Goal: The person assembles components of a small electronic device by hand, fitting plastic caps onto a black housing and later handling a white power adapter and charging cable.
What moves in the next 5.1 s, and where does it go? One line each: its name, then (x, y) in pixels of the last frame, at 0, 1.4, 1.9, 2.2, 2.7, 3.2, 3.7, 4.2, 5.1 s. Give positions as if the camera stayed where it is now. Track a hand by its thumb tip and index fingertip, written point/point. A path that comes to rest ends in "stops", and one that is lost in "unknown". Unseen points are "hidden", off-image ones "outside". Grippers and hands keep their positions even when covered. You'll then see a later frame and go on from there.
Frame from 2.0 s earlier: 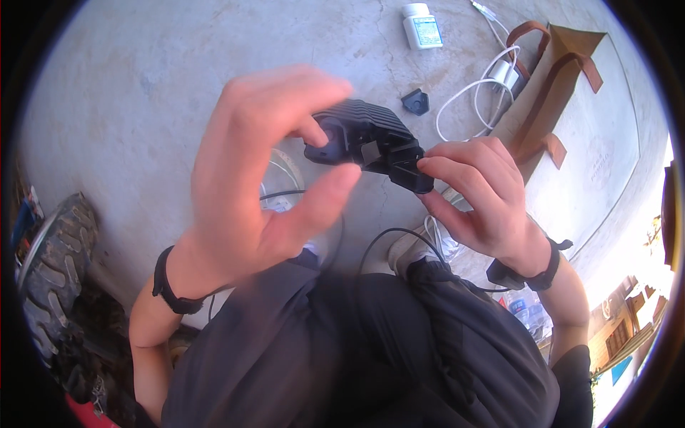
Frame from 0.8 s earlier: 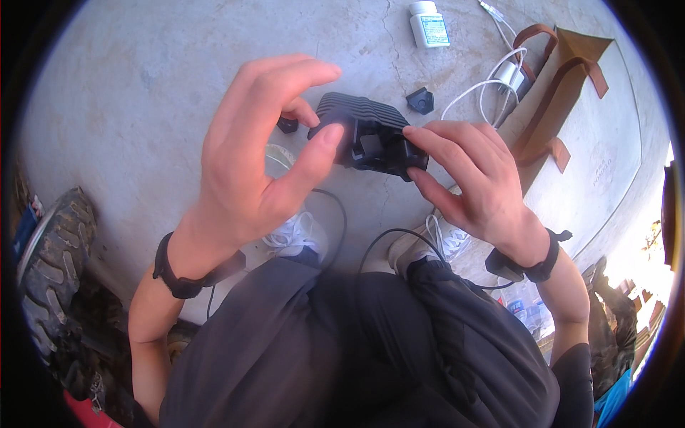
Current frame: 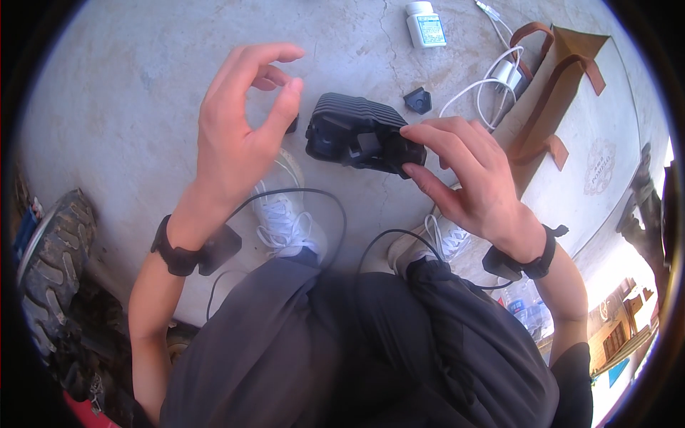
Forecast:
small black plastic cap: hidden hidden hidden hidden outside outside (303, 90) (315, 143) (315, 140)
small black plastic cap: (417, 101) (417, 101) (417, 101) (417, 101) (417, 101) (417, 100) (425, 105) (431, 111) (445, 108)
left hand: (293, 86)/(299, 58) (289, 39)/(291, 20) (285, 51)/(283, 34) (278, 40)/(276, 24) (290, 18)/outside (307, 8)/outside (286, 106)/(290, 68) (305, 160)/(326, 123) (272, 125)/(270, 93)
right hand: (417, 169)/(409, 132) (410, 183)/(408, 143) (403, 186)/(401, 137) (412, 183)/(410, 128) (432, 125)/(425, 91) (428, 126)/(419, 96) (430, 128)/(426, 96) (433, 130)/(431, 99) (442, 127)/(437, 85)

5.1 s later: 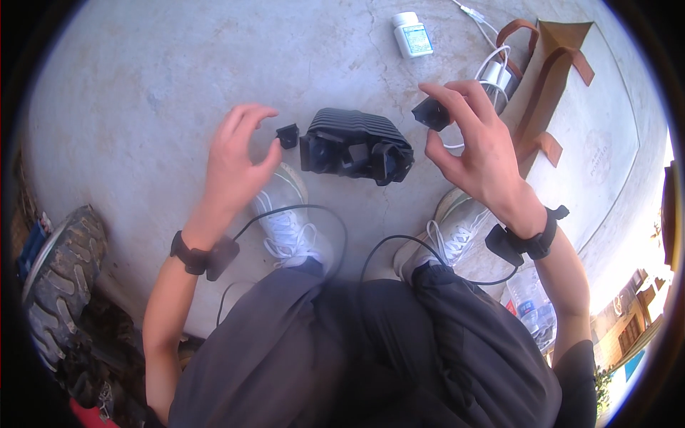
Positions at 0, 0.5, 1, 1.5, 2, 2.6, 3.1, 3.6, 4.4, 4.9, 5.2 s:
small black plastic cap: (431, 113) (431, 112) (422, 164) (408, 163) (408, 163) (416, 165) (408, 167) (412, 166) (413, 168) (423, 169) (382, 179)
small black plastic cap: (287, 136) (289, 137) (287, 136) (287, 136) (287, 134) (286, 132) (247, 100) (325, 164) (331, 158) stops
left hand: (274, 141)/(270, 111) (290, 152)/(295, 126) (287, 148)/(291, 123) (287, 147)/(291, 121) (288, 145)/(291, 119) (286, 142)/(289, 116) (253, 117)/(239, 76) (306, 183)/(315, 153) (313, 176)/(320, 149) (314, 180)/(327, 133) (320, 182)/(332, 135)
right hand: (434, 133)/(424, 93) (435, 136)/(424, 95) (430, 184)/(422, 138) (408, 187)/(402, 140) (403, 189)/(398, 140) (415, 184)/(404, 143) (416, 184)/(394, 146) (411, 186)/(395, 140) (411, 184)/(393, 143) (417, 183)/(411, 140) (385, 191)/(371, 150)

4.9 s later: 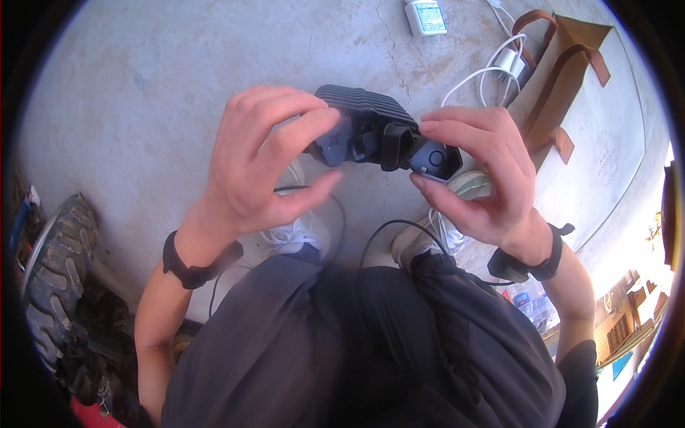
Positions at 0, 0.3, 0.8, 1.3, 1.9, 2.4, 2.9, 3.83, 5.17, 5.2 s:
small black plastic cap: (435, 158) (390, 167) (384, 164) (378, 162) (376, 165) (376, 165) (376, 165) (367, 150) hidden hidden
left hand: (313, 165)/(331, 114) (320, 167)/(336, 116) (318, 166)/(339, 111) (323, 165)/(340, 110) (313, 164)/(322, 97) (305, 156)/(322, 98) (304, 157)/(323, 99) (303, 161)/(322, 103) (213, 107)/(208, 60) (208, 112)/(201, 60)
right hand: (426, 173)/(426, 127) (392, 180)/(381, 136) unknown

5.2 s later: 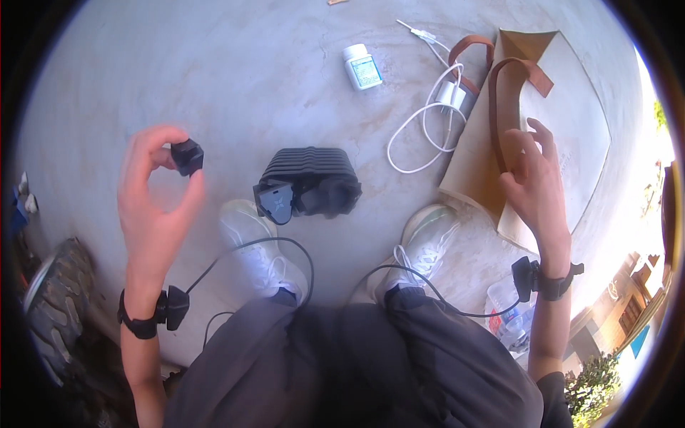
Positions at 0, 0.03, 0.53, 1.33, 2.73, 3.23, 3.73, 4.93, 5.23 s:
beige tote bag with brown handles: (535, 139) (536, 140) (535, 130) (495, 156) (490, 156) (514, 151) (508, 165) (492, 166) (495, 165)
small black plastic cap: (276, 202) (276, 202) (293, 198) (316, 193) hidden hidden hidden hidden hidden
small black plastic cap: (187, 156) (182, 161) (417, 169) hidden hidden hidden hidden hidden hidden
small black plastic cap: hidden hidden hidden hidden hidden hidden hidden (259, 206) (246, 141)
left hand: (190, 176)/(183, 137) (187, 182)/(177, 141) (428, 212)/(403, 141) (310, 231)/(339, 188) (297, 219)/(307, 191) (308, 208)/(309, 185) (372, 242)/(387, 169) (260, 231)/(276, 176) (253, 165)/(252, 114)
right hand: (513, 175)/(513, 136) (516, 177)/(515, 140) (597, 181)/(598, 171) (560, 168)/(562, 161) (533, 170)/(527, 153) (530, 178)/(528, 161) (535, 173)/(530, 149) (525, 156)/(512, 133) (527, 162)/(519, 141)

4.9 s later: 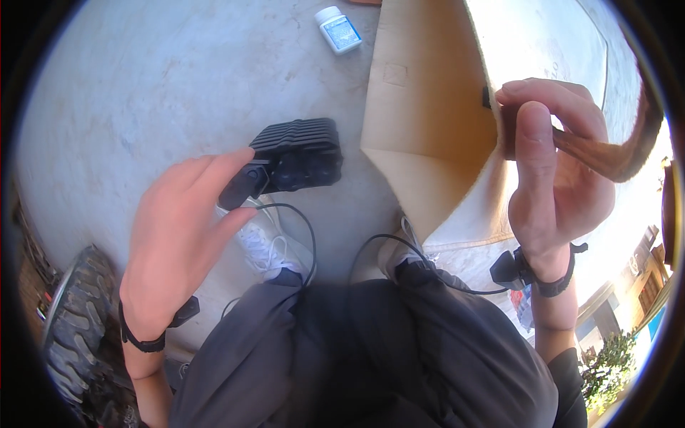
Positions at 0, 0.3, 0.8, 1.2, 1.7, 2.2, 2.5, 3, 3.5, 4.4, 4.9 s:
beige tote bag with brown handles: (476, 118) (480, 116) (474, 114) (472, 115) (467, 115) (471, 114) (466, 111) (453, 113) (447, 130) (446, 135) (440, 137)
small black plastic cap: (234, 190) (209, 129) (456, 132) hidden hidden hidden hidden hidden hidden hidden hidden
small black plastic cap: (255, 177) (255, 177) (255, 177) (255, 177) (226, 157) (456, 164) hidden hidden hidden hidden hidden
small black plastic cap: hidden hidden hidden hidden hidden hidden (256, 171) (258, 174) (249, 170) (394, 117) (394, 117)
left hand: (241, 215)/(246, 158) (220, 151)/(211, 102) (260, 164)/(306, 136) (230, 186)/(228, 159) (208, 152)/(197, 143) (304, 186)/(322, 111) (246, 173)/(253, 136) (245, 173)/(245, 159) (230, 169)/(222, 157) (303, 185)/(294, 169) (299, 166)/(292, 157)
right hand: (523, 104)/(504, 76) (528, 112)/(515, 87) (525, 102)/(506, 77) (528, 112)/(512, 85) (525, 110)/(508, 85) (528, 114)/(511, 88) (521, 111)/(507, 86) (480, 117)/(485, 80) (471, 131)/(492, 87) (470, 141)/(494, 89) (465, 138)/(486, 79)

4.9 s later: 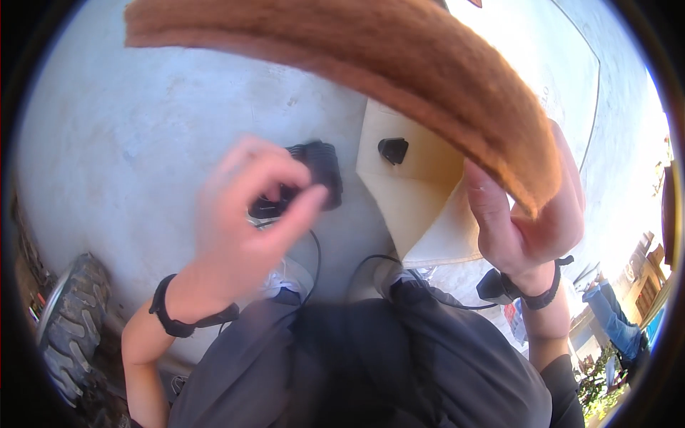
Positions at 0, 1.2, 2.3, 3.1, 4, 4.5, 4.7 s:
beige tote bag with brown handles: (439, 171) (434, 170) (447, 165) (497, 120) (626, 165) (621, 189) (591, 177)
small black plastic cap: hidden hidden (284, 197) (405, 155) hidden hidden hidden
left hand: (305, 192)/(300, 184) (303, 191)/(301, 186) (258, 214)/(275, 198) (375, 177)/(405, 152) (621, 84)/(572, 86) (643, 140)/(590, 131) (595, 109)/(548, 103)
right hand: (461, 172)/(483, 117) (450, 165)/(472, 118) (462, 175)/(484, 112) (510, 153)/(513, 131) unknown

